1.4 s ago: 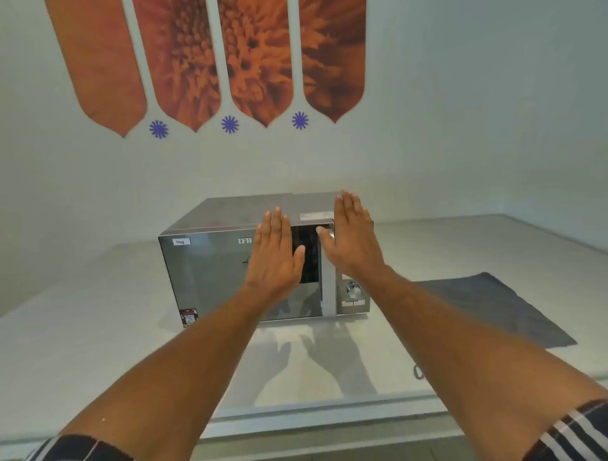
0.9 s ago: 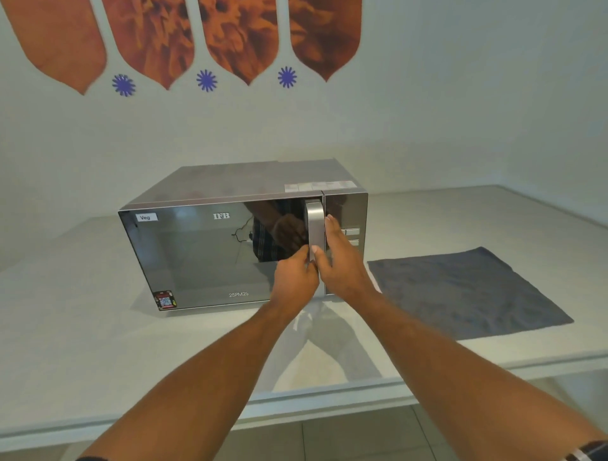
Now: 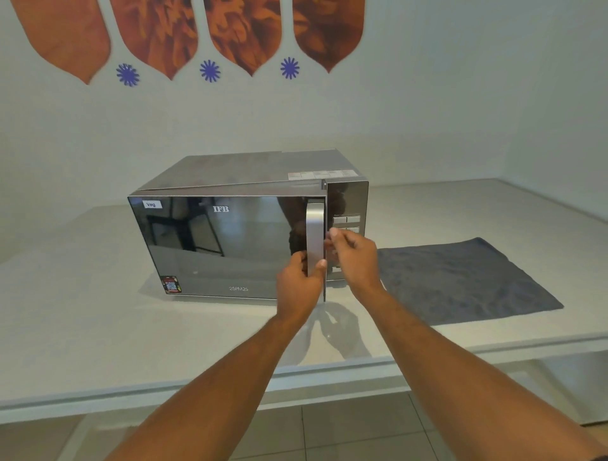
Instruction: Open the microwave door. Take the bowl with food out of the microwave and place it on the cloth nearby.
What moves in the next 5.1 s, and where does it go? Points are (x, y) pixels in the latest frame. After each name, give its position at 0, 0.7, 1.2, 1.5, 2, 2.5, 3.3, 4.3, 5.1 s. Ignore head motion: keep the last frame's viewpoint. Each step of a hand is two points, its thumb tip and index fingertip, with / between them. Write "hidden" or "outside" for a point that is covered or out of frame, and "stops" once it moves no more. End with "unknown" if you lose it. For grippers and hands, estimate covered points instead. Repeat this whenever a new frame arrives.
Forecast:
microwave door with silver handle: (236, 247) (201, 285) (153, 315) (109, 303) stops
glass bowl with orange food: hidden hidden (243, 231) (243, 231) (243, 231) (248, 228) (251, 232) (406, 281) (439, 268)
left hand: (323, 259)/(316, 254) (338, 312)/(315, 275) (261, 318)/(203, 290) (237, 290)/(201, 269) (246, 242)/(226, 229) (233, 231)/(227, 221) (233, 234)/(240, 231) (388, 285)/(399, 274) (425, 268)/(431, 266)
right hand: (333, 229)/(327, 230) (336, 236)/(310, 259) (301, 251)/(276, 271) (287, 250)/(267, 263) (273, 237)/(271, 231) (261, 223)/(270, 215) (263, 226)/(259, 228) (427, 285)/(416, 278) (460, 267)/(452, 266)

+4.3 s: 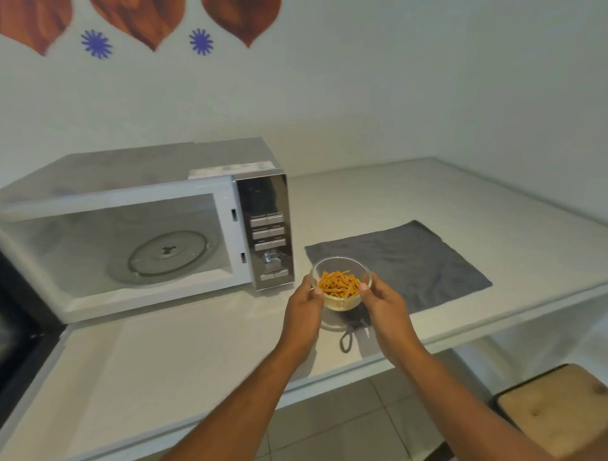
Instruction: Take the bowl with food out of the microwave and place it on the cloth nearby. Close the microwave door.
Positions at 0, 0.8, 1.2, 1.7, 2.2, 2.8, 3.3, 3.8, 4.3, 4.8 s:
microwave door with silver handle: (17, 333) (17, 333) (17, 333) (17, 333) outside outside outside (71, 306) (110, 268) (116, 261)
glass bowl with orange food: (340, 283) (376, 260) stops
left hand: (320, 291)/(332, 277) (361, 263)/(368, 259) (314, 274)/(309, 263) (131, 383)/(121, 355) outside outside outside (194, 309)/(194, 290) (221, 252)/(220, 243) (225, 243)/(224, 235)
right hand: (362, 286)/(350, 279) (396, 258)/(389, 257) (353, 259)/(344, 252) (166, 356)/(151, 352) outside outside (101, 335)/(54, 337) (223, 269)/(220, 245) (232, 228)/(234, 220) (234, 219)/(237, 209)

